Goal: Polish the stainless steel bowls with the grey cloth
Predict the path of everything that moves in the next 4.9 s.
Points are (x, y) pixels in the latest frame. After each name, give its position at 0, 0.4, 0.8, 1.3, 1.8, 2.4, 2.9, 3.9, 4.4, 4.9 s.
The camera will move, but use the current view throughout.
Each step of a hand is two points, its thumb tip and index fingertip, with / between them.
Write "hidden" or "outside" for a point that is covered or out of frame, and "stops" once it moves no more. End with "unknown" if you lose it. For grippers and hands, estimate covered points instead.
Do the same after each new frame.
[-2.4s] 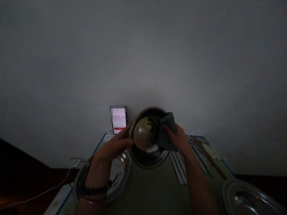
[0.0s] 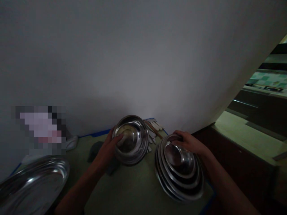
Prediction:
stainless steel bowl: (130, 140) (142, 152) (147, 182) hidden hidden hidden hidden hidden hidden hidden
stack of nested steel bowls: (179, 167) (181, 156) (169, 158) (182, 165) (184, 169) (174, 173) (166, 167) (164, 170) (158, 176) (175, 178)
left hand: (122, 132)/(119, 127) (129, 137)/(130, 129) (139, 145)/(144, 137) (152, 148)/(153, 142) (164, 153)/(162, 144) (154, 155)/(153, 147) (144, 158)/(139, 147) (145, 187)/(139, 150) (139, 168)/(136, 152) (160, 175)/(147, 156)
right hand: (173, 142)/(173, 141) (176, 133)/(172, 132) (171, 133)/(171, 133) (179, 139)/(179, 139) (177, 146)/(174, 140) (176, 151)/(177, 152) (169, 145)/(170, 148) unknown

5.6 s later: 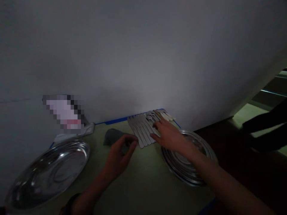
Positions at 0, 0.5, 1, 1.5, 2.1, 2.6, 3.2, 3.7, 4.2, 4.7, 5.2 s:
grey cloth: (113, 137) (113, 137) (100, 155) (110, 142) (107, 139) (82, 134) (82, 129) (80, 133) (75, 135) (76, 121) (78, 119)
stainless steel bowl: (50, 173) (52, 180) (77, 181) (87, 165) (84, 169) (77, 172) stops
left hand: (136, 142)/(137, 141) (51, 158)/(49, 157) (55, 166)/(61, 162) (68, 153)/(69, 156) (68, 161)/(70, 157) (81, 129)/(84, 112) (80, 125)/(74, 116) (88, 134)/(95, 123) (68, 128)/(77, 123) (46, 123)/(52, 116) (33, 114)/(48, 117)
right hand: (151, 134)/(153, 128) (85, 151)/(98, 153) (98, 147)/(104, 151) (118, 140)/(115, 139) (119, 138)/(116, 135) (104, 113)/(98, 113) (99, 118)/(99, 111) (90, 122)/(89, 119) (104, 113)/(102, 112) (109, 102)/(117, 98) (113, 99)/(117, 97)

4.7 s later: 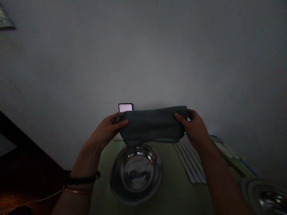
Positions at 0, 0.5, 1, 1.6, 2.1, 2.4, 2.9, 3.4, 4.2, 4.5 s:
grey cloth: (152, 125) (154, 125) (155, 127) (160, 131) (154, 140) (151, 138) (158, 141) (163, 140) (172, 126) (171, 123)
stainless steel bowl: (136, 173) (136, 173) (136, 173) (136, 173) (136, 173) (136, 173) (136, 173) (136, 173) (156, 160) (165, 157)
left hand: (131, 121)/(131, 116) (125, 112)/(130, 116) (130, 123)/(128, 119) (145, 125)/(141, 121) (149, 123)/(149, 121) (149, 126)/(151, 123) (147, 133)/(145, 125) (142, 142)/(140, 134) (146, 145)/(143, 149) (150, 144)/(153, 146)
right hand: (176, 113)/(179, 110) (180, 111)/(180, 109) (179, 116)/(182, 113) (165, 122)/(168, 121) (154, 130)/(153, 125) (151, 132)/(152, 125) (165, 126)/(160, 126) (161, 130)/(164, 127) (172, 120)/(175, 117) (174, 119)/(177, 116)

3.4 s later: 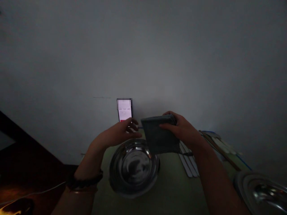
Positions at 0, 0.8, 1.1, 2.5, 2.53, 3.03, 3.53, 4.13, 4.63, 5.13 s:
grey cloth: (161, 135) (170, 121) (170, 119) (163, 113) (159, 117) (157, 129) (155, 130) (158, 139) (163, 136) (156, 137)
stainless steel bowl: (135, 167) (154, 155) (163, 152) (152, 147) (152, 146) (149, 145) (152, 148) (147, 141) (152, 138) (146, 130)
left hand: (140, 137)/(138, 130) (144, 140)/(141, 144) (148, 140)/(151, 142) (140, 140)/(143, 138) (140, 140)/(143, 138) (138, 139)/(142, 139) (140, 145)/(142, 140) (138, 148)/(135, 130) (143, 147)/(143, 140) (146, 143)/(145, 135)
right hand: (160, 125)/(162, 122) (171, 115)/(174, 113) (173, 114)/(176, 111) (160, 121)/(161, 116) (157, 124)/(157, 119) (151, 137)/(149, 123) (155, 131)/(155, 121) (158, 131)/(160, 132) (164, 130)/(168, 128) (155, 132)/(154, 135)

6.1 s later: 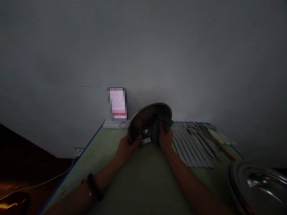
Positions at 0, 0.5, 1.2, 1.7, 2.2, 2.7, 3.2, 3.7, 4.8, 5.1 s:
stainless steel bowl: (149, 124) (147, 122) (153, 116) (150, 117) (147, 117) (145, 117) (147, 119) (146, 119) (147, 121) (148, 121)
left hand: (142, 137)/(140, 140) (140, 133)/(139, 134) (140, 133)/(135, 127) (141, 133)/(140, 132) (142, 135)/(141, 134) (142, 136)/(142, 136) (144, 141)/(144, 138) (144, 141)/(143, 141) (138, 132)/(134, 128) (144, 142)/(140, 137)
right hand: (161, 122)/(160, 122) (158, 122)/(159, 121) (160, 122)/(161, 120) (161, 122)/(162, 120) (155, 124)/(157, 123) (155, 124)/(155, 124) (154, 124)/(158, 123) (157, 123)/(158, 122) (158, 123)/(162, 121) (156, 124)/(162, 121)

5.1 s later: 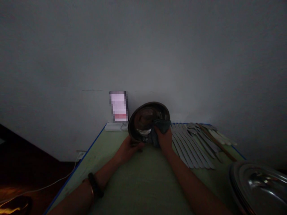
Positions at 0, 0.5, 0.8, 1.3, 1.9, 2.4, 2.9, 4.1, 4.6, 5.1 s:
stainless steel bowl: (148, 123) (150, 122) (148, 123) (141, 128) (146, 129) (148, 132) (145, 128) (147, 131) (147, 129) (146, 132)
left hand: (145, 143)/(141, 139) (139, 136)/(136, 132) (143, 143)/(140, 139) (135, 135)/(132, 128) (139, 139)/(138, 130) (145, 158)/(141, 132) (143, 149)/(133, 124) (144, 155)/(142, 129) (141, 144)/(143, 134) (145, 158)/(145, 137)

